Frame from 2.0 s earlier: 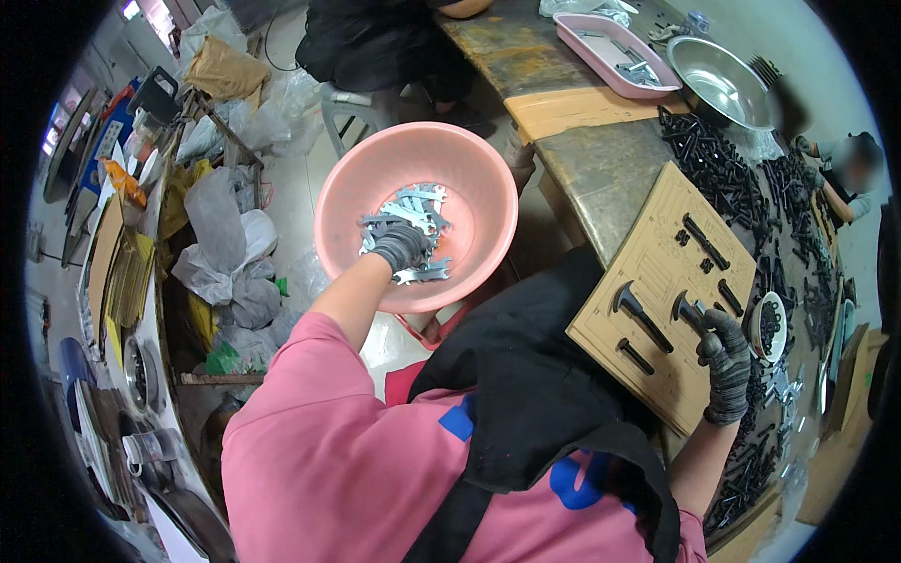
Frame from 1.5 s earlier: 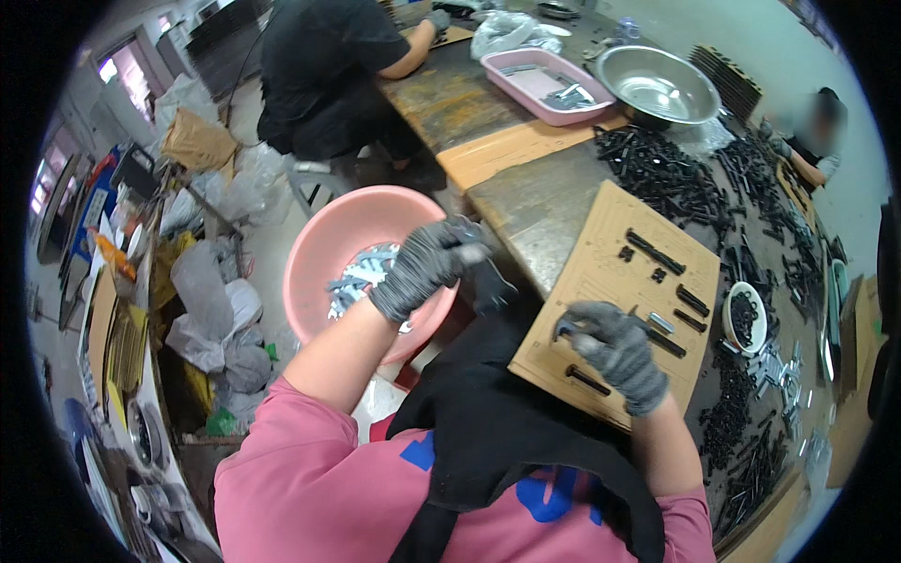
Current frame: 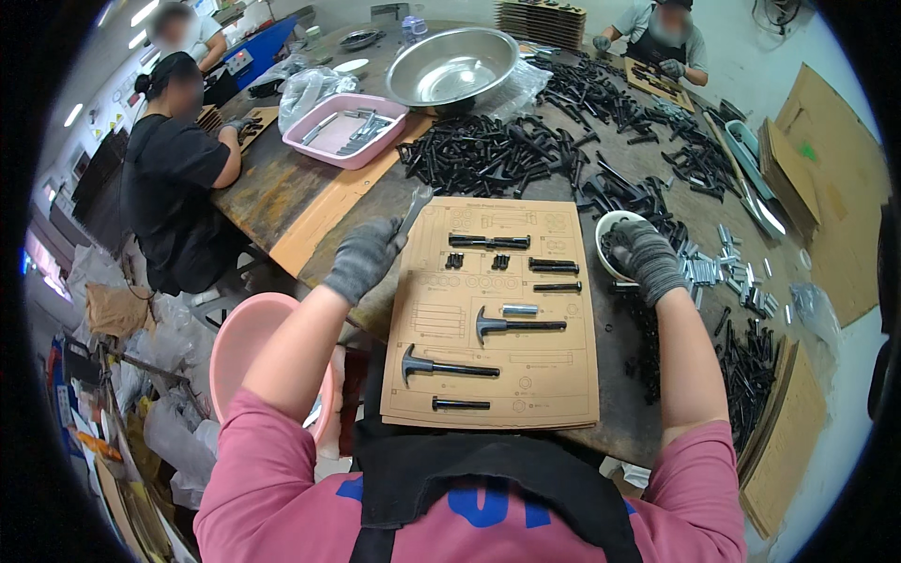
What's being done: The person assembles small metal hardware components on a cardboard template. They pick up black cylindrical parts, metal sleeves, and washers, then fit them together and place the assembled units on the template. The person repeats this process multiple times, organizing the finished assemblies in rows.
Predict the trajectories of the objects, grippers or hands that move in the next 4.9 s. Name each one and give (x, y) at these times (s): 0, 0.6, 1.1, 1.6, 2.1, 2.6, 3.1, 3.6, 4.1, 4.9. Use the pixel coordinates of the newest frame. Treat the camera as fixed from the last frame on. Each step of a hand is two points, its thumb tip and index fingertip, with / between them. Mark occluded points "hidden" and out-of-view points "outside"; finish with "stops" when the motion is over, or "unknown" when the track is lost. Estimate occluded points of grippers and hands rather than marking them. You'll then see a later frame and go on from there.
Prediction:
silver open-end wrench: (414, 214) (427, 229) (427, 232) (425, 230) (422, 233) stops
set of four black washers: hidden hidden hidden (598, 228) (469, 227) (479, 216) (472, 224) (475, 227) (473, 229) (448, 219)
left hand: (404, 240)/(401, 232) (426, 245)/(413, 240) (428, 247)/(418, 237) (438, 232)/(422, 221) (463, 227)/(462, 214) (451, 209)/(452, 205) (456, 212)/(453, 208) (452, 222)/(460, 218) (456, 221)/(455, 215) (371, 347)/(368, 329)
right hand: (613, 251)/(614, 234) (622, 268)/(613, 254) (618, 263)/(611, 252) (595, 230)/(591, 224) (470, 222)/(464, 218) (478, 210)/(480, 208) (474, 221)/(473, 215) (477, 228)/(478, 219) (475, 215)/(479, 211) (596, 348)/(586, 327)

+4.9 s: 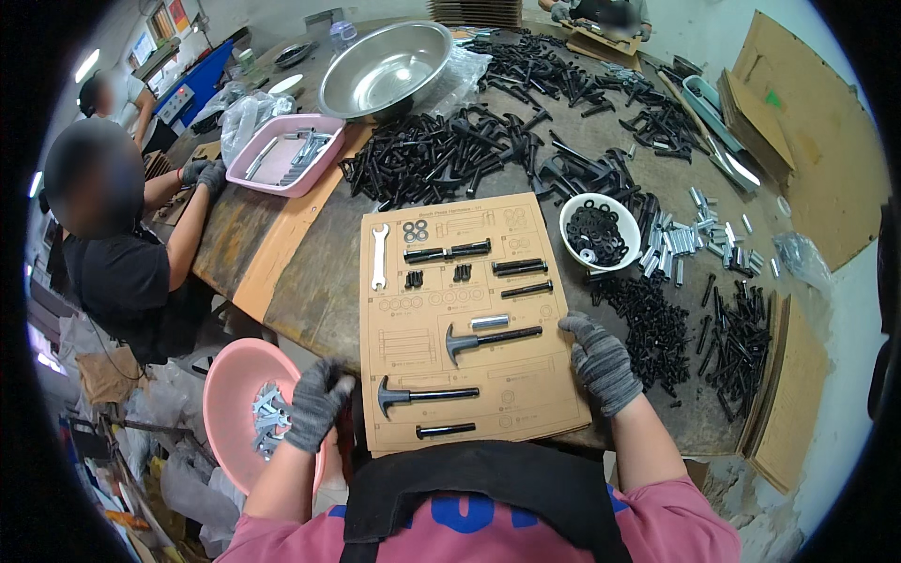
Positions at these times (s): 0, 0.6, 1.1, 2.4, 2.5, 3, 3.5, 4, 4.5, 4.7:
silver open-end wrench: (379, 258) (379, 258) (379, 258) (230, 255) (225, 254) (234, 223) stops
set of four black washers: (415, 231) (415, 231) (415, 231) (279, 232) (274, 231) (261, 213) stops
printed cardboard template: (466, 315) (457, 310) (426, 314) (268, 316) (262, 315) (251, 279) stops
left hand: (350, 381)/(343, 362) (365, 409)/(366, 408) (327, 399)/(331, 392) (248, 388)/(258, 367) (242, 386)/(252, 366) (219, 349)/(232, 340) (205, 383)/(215, 380) (219, 427)/(224, 430) (252, 427)/(251, 425) (278, 426)/(269, 415)
right hand: (580, 345)/(566, 325) (557, 335)/(547, 323) (544, 339)/(529, 324) (397, 381)/(389, 380) (410, 387)/(404, 388) (543, 461)/(532, 456) (542, 463)/(531, 456) (576, 483)/(566, 473) stops

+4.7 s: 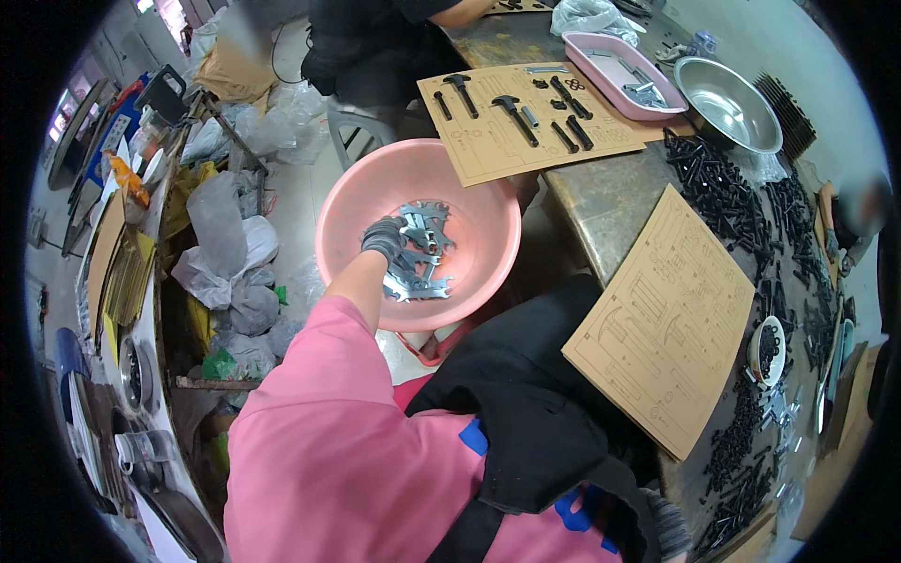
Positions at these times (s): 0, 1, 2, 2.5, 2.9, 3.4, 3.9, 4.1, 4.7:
silver open-end wrench: (397, 236) (389, 198) (721, 329) (709, 291) (659, 225) (662, 224) stops
set of four black washers: hidden hidden hidden hidden hidden hidden (728, 331) (728, 314) (715, 244)
left hand: (402, 241)/(401, 225) (399, 202)/(396, 201) (736, 317)/(729, 287) (712, 295)/(710, 278) (665, 224)/(656, 209) (663, 235)/(654, 217) (706, 333)/(733, 327) (704, 313)/(716, 306) (703, 243)/(707, 238)
right hand: (651, 502)/(648, 488) (650, 358)/(641, 340) (697, 366)/(679, 351) (680, 370)/(680, 347) (680, 369)/(674, 352) (697, 357)/(683, 345) (752, 324)/(717, 295) (743, 316)/(717, 290) (709, 248)/(704, 246)

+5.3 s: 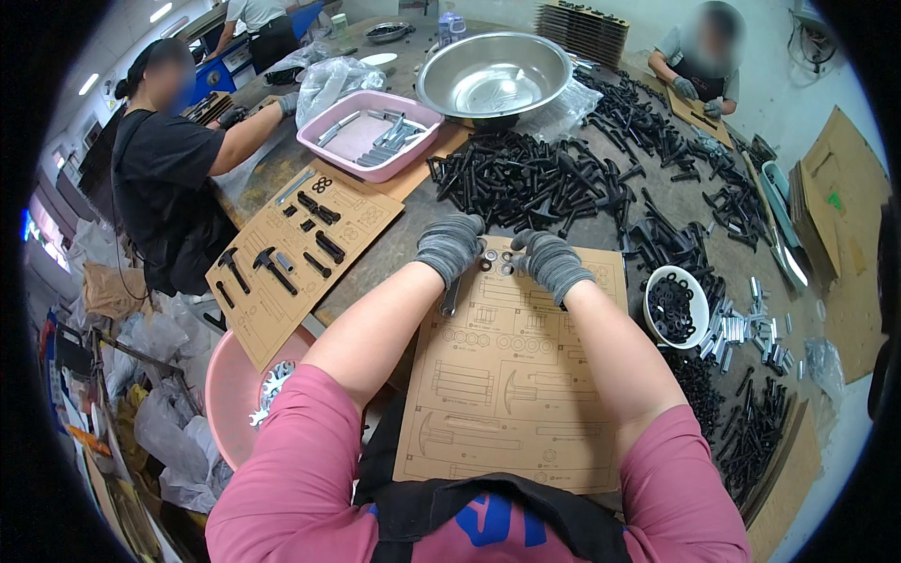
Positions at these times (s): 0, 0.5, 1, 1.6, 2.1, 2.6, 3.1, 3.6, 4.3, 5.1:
black hex bolt: hidden hidden hidden hidden hidden hidden (513, 166) (523, 165) (518, 254) (510, 294)
black hex bolt: hidden hidden hidden hidden hidden hidden hidden (538, 164) (561, 283) (556, 296)
left hand: (481, 246)/(476, 236) (484, 260)/(489, 256) (482, 225)/(481, 210) (520, 201)/(529, 184) (512, 174)/(513, 158) (496, 154)/(503, 136) (505, 176)/(519, 164) (532, 181)/(531, 167) (529, 270)/(531, 261) (501, 305)/(496, 290)
right hand: (514, 261)/(515, 249) (505, 262)/(506, 260) (542, 277)/(540, 271) (537, 283)/(533, 275) (537, 283)/(534, 277) unknown

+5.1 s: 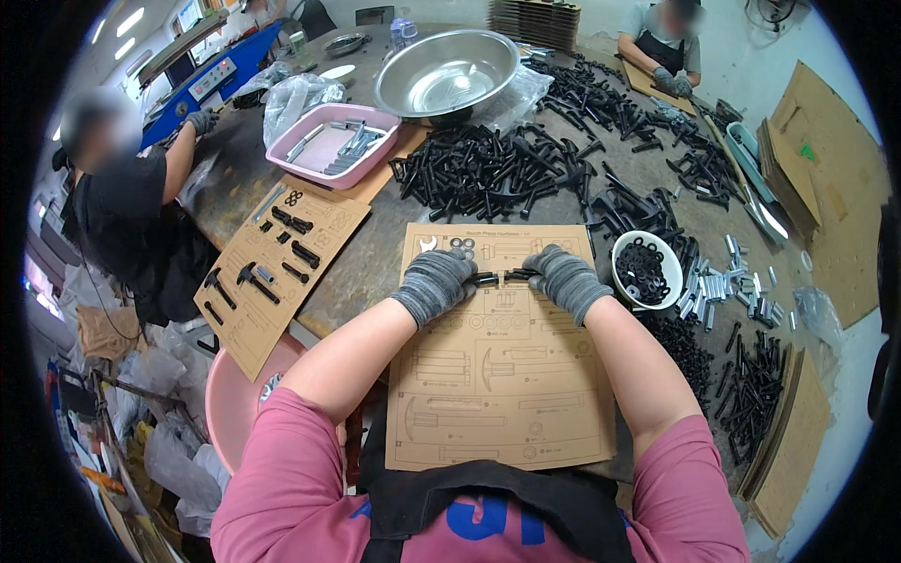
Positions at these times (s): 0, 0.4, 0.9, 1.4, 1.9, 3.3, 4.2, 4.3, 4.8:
black T-shaped anchor bolt: hidden hidden hidden hidden hidden (574, 184) (522, 338) (524, 354) (531, 364)
black T-shaped anchor bolt: hidden hidden hidden hidden hidden hidden (588, 323) (581, 342) (609, 343)
left hand: (471, 290)/(466, 276) (461, 283)/(466, 263) (452, 278)/(462, 260) (503, 320)/(500, 313) (502, 322)/(498, 316) (507, 322)/(503, 315) (481, 303)/(485, 282) (502, 350)/(504, 322) (508, 370)/(510, 345)
right hand: (532, 283)/(527, 267) (520, 284)/(514, 268) (518, 283)/(514, 260) (622, 253)/(621, 240) (610, 218)/(619, 215) (582, 195)/(588, 184) (576, 338)/(578, 317) (572, 354)/(571, 336) (601, 356)/(603, 338)

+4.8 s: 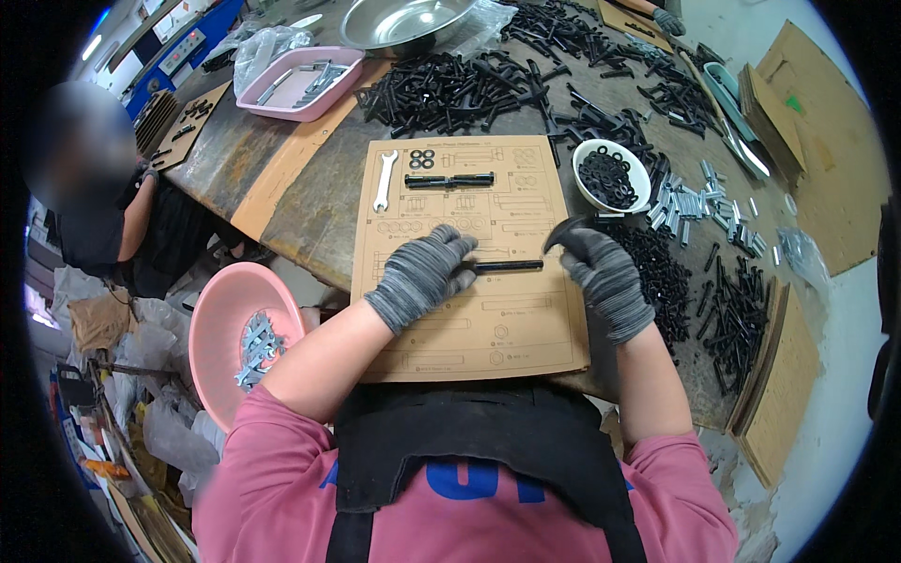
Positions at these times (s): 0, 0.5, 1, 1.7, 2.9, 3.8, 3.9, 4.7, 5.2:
black T-shaped anchor bolt: (573, 241) (424, 304) (424, 321) (416, 319) stops
silver metal sleeve: hidden hidden hidden hidden (491, 255) (474, 250) stops
left hand: (469, 272)/(469, 245) (388, 303)/(388, 269) (384, 329)/(389, 310) (343, 227)/(345, 221) (355, 232)/(355, 222) (335, 226)/(337, 220) stops
right hand: (566, 257)/(567, 238) (474, 319)/(472, 301) (475, 328)/(477, 311) (675, 253)/(678, 244) (508, 250)/(502, 240) (741, 342)/(744, 321) (742, 340)/(744, 319) (739, 335)/(738, 317) (744, 333)/(745, 324)

